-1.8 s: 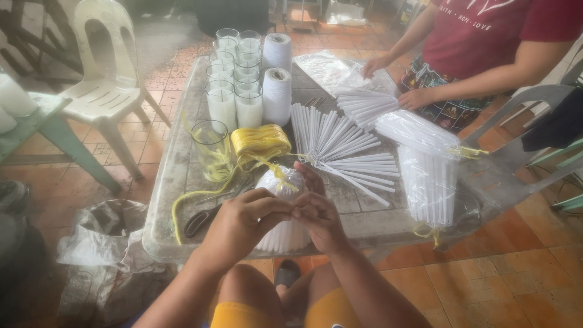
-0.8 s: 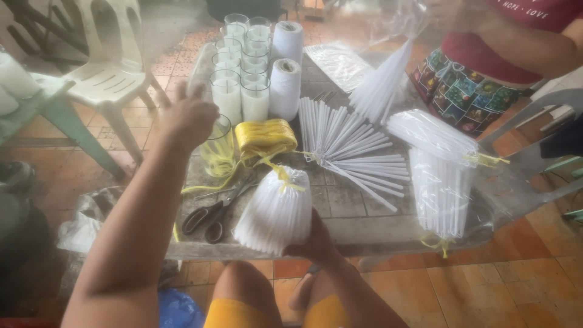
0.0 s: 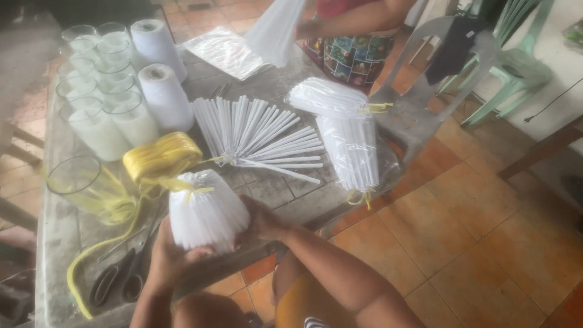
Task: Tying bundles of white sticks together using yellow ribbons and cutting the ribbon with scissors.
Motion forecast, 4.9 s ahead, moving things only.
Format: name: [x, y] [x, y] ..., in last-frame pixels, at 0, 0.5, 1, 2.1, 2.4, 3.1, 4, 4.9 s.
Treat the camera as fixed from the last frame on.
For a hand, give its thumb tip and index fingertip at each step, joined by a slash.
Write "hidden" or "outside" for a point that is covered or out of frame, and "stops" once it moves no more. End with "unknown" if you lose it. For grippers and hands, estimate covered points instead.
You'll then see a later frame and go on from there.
bagged bundle of white sticks with yellow tie: [206, 211] [214, 208] [213, 225] [256, 208] [304, 155] [307, 151] stops
bagged bundle of white sticks with yellow tie: [328, 97] [328, 97] [328, 97] [328, 97] [328, 97] [328, 85] [217, 179] [211, 205]
loosely strung bunch of white sticks: [253, 138] [253, 138] [251, 132] [175, 115] stops
left hand: [208, 250]/[190, 210] [212, 246]/[192, 211] [202, 251]/[200, 222] [240, 220]/[239, 205] [303, 151]/[291, 157] [317, 42]/[320, 42] [160, 136]/[160, 120] [214, 224]/[187, 182]
right hand: [232, 245]/[224, 204] [235, 237]/[234, 189] [283, 163]/[293, 171] [301, 120]/[301, 107] [342, 154]/[351, 137] [328, 164]/[335, 150] [233, 194]/[236, 164] [204, 225]/[213, 177]

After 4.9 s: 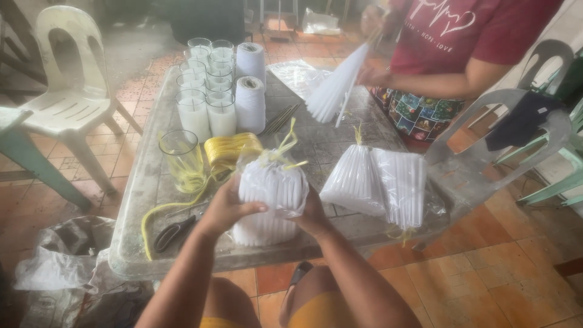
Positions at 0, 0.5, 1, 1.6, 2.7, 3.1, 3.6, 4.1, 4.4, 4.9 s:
bagged bundle of white sticks with yellow tie: [270, 199] [271, 210] [271, 211] [271, 209] [285, 214] [281, 219] stops
left hand: [279, 210]/[264, 171] [308, 159]/[302, 161] [298, 154]/[291, 148] [285, 134]/[278, 135] [301, 238]/[284, 231] [286, 233]/[266, 219] [286, 215]/[279, 209] [279, 194]/[279, 182] [274, 200]/[283, 193] [272, 197]/[284, 191]
right hand: [266, 211]/[282, 174] [269, 219]/[277, 187] [305, 138]/[286, 126] [276, 133]/[279, 127] [267, 171]/[277, 175] [269, 164]/[280, 171] [267, 157]/[280, 164] [267, 200]/[272, 194] [283, 155]/[268, 129] [283, 178]/[261, 161]

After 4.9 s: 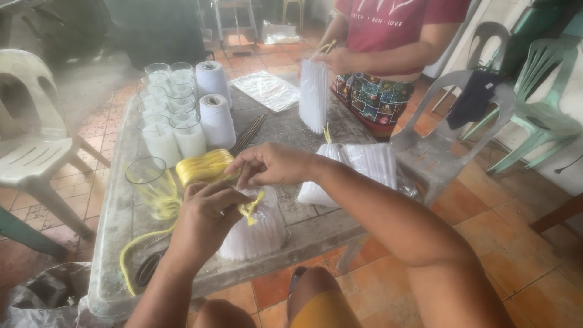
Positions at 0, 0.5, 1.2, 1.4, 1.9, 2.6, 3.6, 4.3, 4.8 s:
bagged bundle of white sticks with yellow tie: [254, 228] [252, 230] [241, 226] [243, 227] [243, 225] [236, 225] [235, 224] [237, 224] [252, 219]
left hand: [240, 207]/[250, 199] [243, 207]/[253, 198] [242, 192]/[233, 189] [243, 194]/[236, 191] [242, 192]/[235, 190] [203, 221]/[197, 195] [213, 221]/[194, 166] [235, 188]/[226, 169] [252, 173]/[249, 170]
right hand: [249, 187]/[225, 174] [243, 179]/[233, 179] [241, 180]/[220, 152] [244, 182]/[239, 170] [281, 187]/[281, 187] [230, 198]/[233, 186] [228, 190]/[232, 186] [233, 173]/[224, 187] [303, 164]/[265, 158]

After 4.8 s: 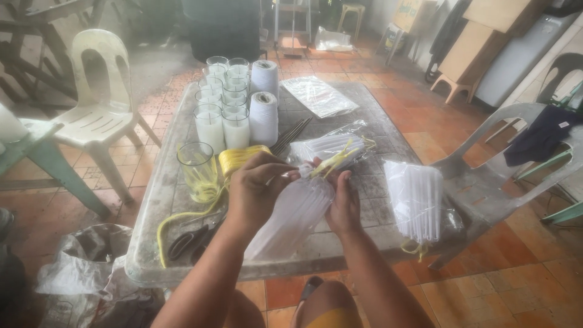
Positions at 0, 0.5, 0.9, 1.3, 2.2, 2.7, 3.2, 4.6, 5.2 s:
bagged bundle of white sticks with yellow tie: [290, 217] [278, 221] [280, 215] [276, 209] [278, 216] [278, 220] [278, 225] [276, 219] [279, 226]
left hand: [298, 173]/[296, 169] [253, 200]/[244, 199] [264, 179]/[255, 180] [257, 187]/[244, 179] [274, 193]/[260, 135] [270, 187]/[274, 183] [302, 207]/[295, 174] [294, 210]/[286, 189] [304, 198]/[298, 187]
right hand: [350, 172]/[311, 160] [298, 172]/[270, 177] [327, 162]/[299, 160] [315, 162]/[289, 159] [267, 195]/[281, 148] [260, 208]/[264, 189] [268, 193]/[264, 181] [285, 175]/[285, 175] [267, 221]/[279, 144]

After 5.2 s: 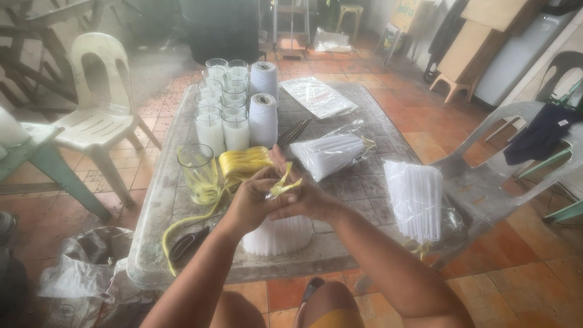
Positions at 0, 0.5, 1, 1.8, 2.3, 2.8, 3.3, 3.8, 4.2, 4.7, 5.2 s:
bagged bundle of white sticks with yellow tie: [278, 228] [277, 232] [270, 227] [269, 227] [272, 231] [271, 234] [268, 227] [266, 228] [267, 226] [271, 226] [272, 225]
left hand: [302, 200]/[296, 189] [299, 210]/[313, 181] [249, 196]/[247, 172] [275, 177]/[273, 165] [279, 150]/[273, 154] [261, 163]/[255, 166] [268, 162]/[260, 165] [168, 130]/[165, 130] [180, 127]/[179, 131] [260, 176]/[264, 167] [244, 180]/[249, 154]
right hand: [266, 223]/[277, 146] [264, 213]/[243, 179] [249, 197]/[249, 201] [255, 196]/[247, 199] [255, 194]/[258, 206] [253, 201]/[256, 205] [251, 196]/[255, 196] [256, 190]/[258, 201] [257, 186]/[260, 200] [261, 184]/[264, 199] [264, 188]/[266, 201]

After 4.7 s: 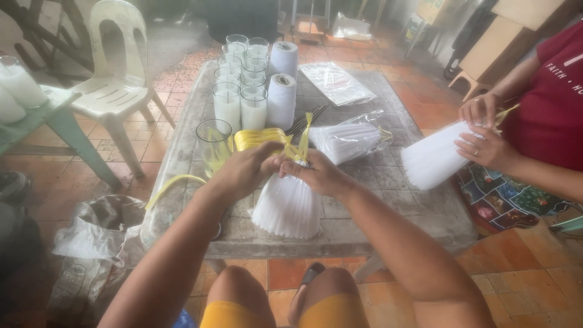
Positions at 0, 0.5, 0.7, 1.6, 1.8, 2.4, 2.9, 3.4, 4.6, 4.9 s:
short strip of yellow ribbon: [284, 151] [277, 157] [262, 161] [279, 152] [279, 151] [252, 170] [254, 197] [272, 161] [274, 181] [272, 166]
left hand: [282, 153]/[284, 146] [265, 155]/[271, 130] [237, 170]/[239, 164] [274, 158]/[277, 156] [273, 160]/[279, 158] [230, 179]/[230, 179] [231, 215]/[236, 222] [346, 199]/[342, 209] [293, 163]/[289, 165] [247, 151]/[271, 163]
right hand: [281, 162]/[283, 177] [284, 166]/[284, 179] [286, 166]/[287, 180] [275, 163]/[286, 174] [275, 161]/[284, 173] [268, 166]/[281, 175] [275, 170]/[293, 170] [263, 168]/[280, 170] [265, 182]/[277, 173] [270, 171]/[288, 171]

